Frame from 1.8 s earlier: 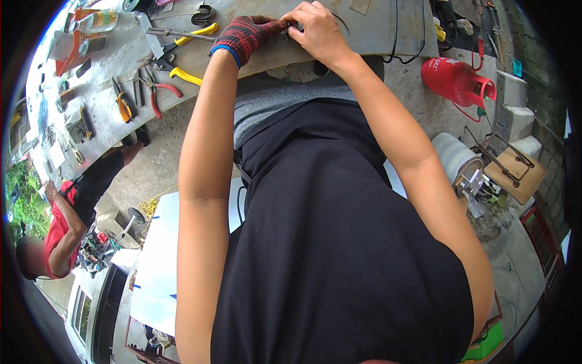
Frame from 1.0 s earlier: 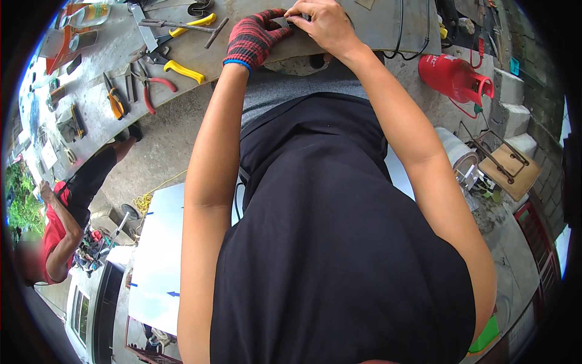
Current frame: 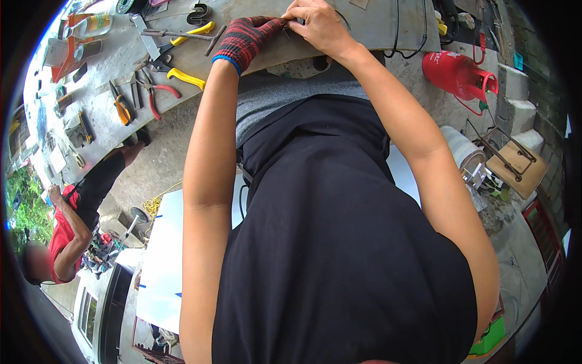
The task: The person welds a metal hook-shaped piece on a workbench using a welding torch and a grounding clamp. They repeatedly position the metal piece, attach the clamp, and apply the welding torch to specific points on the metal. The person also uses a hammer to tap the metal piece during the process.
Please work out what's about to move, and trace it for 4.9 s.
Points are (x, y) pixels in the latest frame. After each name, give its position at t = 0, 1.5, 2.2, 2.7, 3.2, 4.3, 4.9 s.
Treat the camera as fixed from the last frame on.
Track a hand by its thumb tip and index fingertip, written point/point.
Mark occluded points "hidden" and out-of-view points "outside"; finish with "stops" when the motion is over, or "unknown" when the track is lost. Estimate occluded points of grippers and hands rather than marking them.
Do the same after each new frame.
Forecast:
right hand: (289, 23)/(287, 17) outside outside outside (294, 22)/(293, 16) (301, 8)/(305, 4) outside

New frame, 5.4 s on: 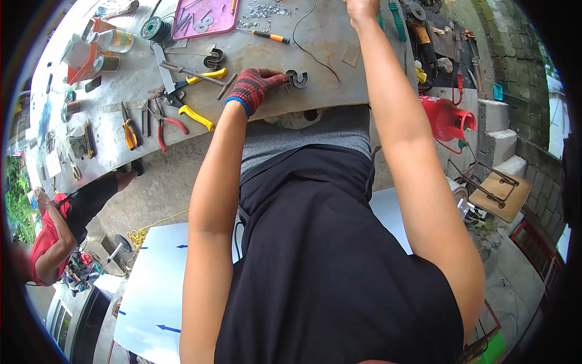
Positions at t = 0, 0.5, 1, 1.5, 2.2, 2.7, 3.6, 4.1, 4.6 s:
white flux applicator stick: hidden hidden hidden hidden hidden (302, 51) (290, 67) stops
right hand: outside outside outside outside outside (318, 33)/(317, 32) (292, 59)/(290, 60) stops

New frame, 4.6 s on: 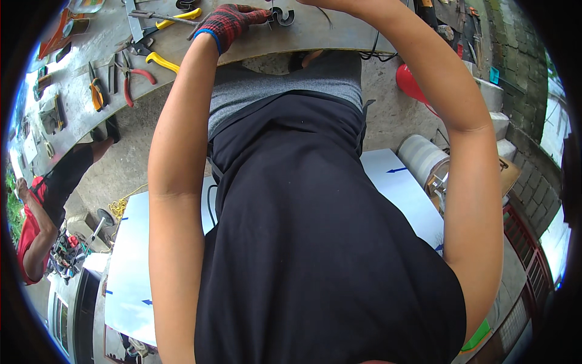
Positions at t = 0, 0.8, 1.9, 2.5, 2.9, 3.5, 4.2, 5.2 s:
white flux applicator stick: (273, 4) hidden hidden hidden (290, 13) (289, 13) (289, 15) hidden
right hand: outside outside outside outside (281, 0)/outside outside (279, 2)/outside outside

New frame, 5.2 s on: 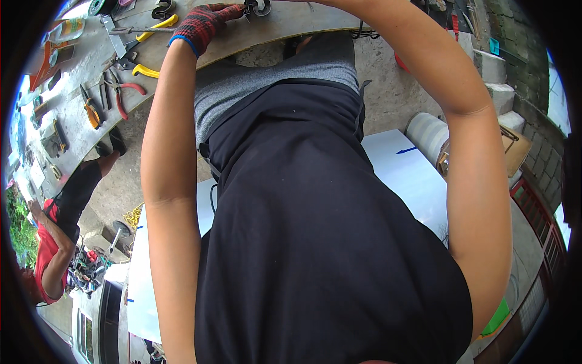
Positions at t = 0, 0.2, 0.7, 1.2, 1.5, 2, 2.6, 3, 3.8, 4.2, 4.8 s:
S-shaped metal piece: (257, 8) (257, 8) (257, 8) (257, 8) (257, 8) (257, 8) (256, 9) (255, 16) (255, 18) (256, 19) (247, 26)

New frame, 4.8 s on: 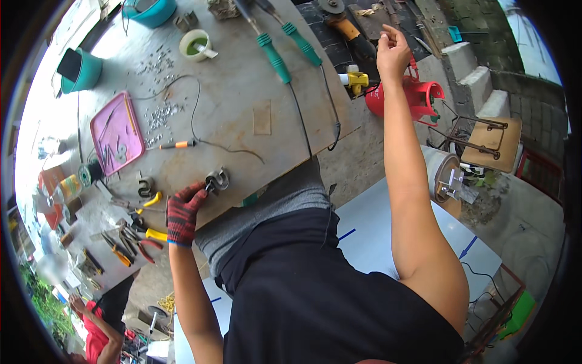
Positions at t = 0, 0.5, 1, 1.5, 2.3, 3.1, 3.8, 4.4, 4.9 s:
S-shaped metal piece: (217, 180) (215, 187) (213, 194) (214, 196) (220, 177) (220, 164) (218, 160) stops
rusty hammer-shaped soldering iron: (393, 15) (393, 15) (393, 15) (391, 12) (322, 78) (240, 221) (231, 236) (220, 235) (224, 234)
left hand: (204, 193)/(203, 185) (204, 200)/(201, 192) (201, 209)/(198, 199) (203, 209)/(199, 202) (209, 189)/(208, 181) (207, 174)/(207, 166) (205, 168)/(206, 161) stops
right hand: (381, 35)/(383, 27) (394, 45)/(397, 41) (395, 33)/(403, 29) (398, 31)/(401, 27) (350, 104)/(347, 81) (287, 211)/(264, 190) (267, 228)/(248, 204) (254, 236)/(238, 212) (258, 233)/(242, 208)

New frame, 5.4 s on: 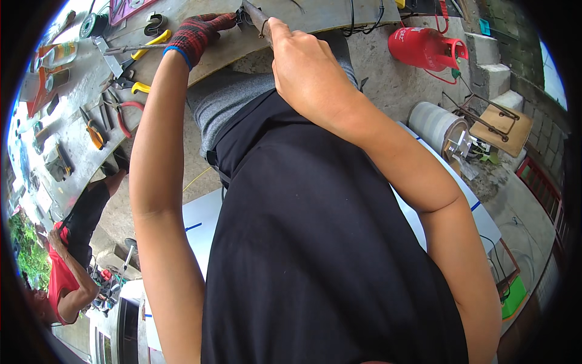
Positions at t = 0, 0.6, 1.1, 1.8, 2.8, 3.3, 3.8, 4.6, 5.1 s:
S-shaped metal piece: (245, 16) (245, 16) (245, 17) (243, 18) (243, 19) (241, 19) (241, 18) (246, 26) (250, 28)
rusty hammer-shaped soldering iron: (259, 20) (257, 19) (256, 20) (256, 23) (256, 22) (256, 22) (262, 15) outside outside
left hand: (232, 17)/(231, 19) (232, 17)/(231, 19) (234, 17)/(232, 19) (231, 16)/(230, 19) (232, 16)/(230, 18) (229, 17)/(230, 18) (228, 18)/(228, 19) (229, 28)/(226, 31) (233, 33)/(229, 35)
right hand: (285, 60)/(284, 23) (281, 58)/(279, 22) (283, 60)/(279, 22) (290, 66)/(277, 27) (288, 64)/(279, 24) (288, 63)/(280, 25) (296, 54)/(289, 14) (366, 18)/outside (359, 4)/outside

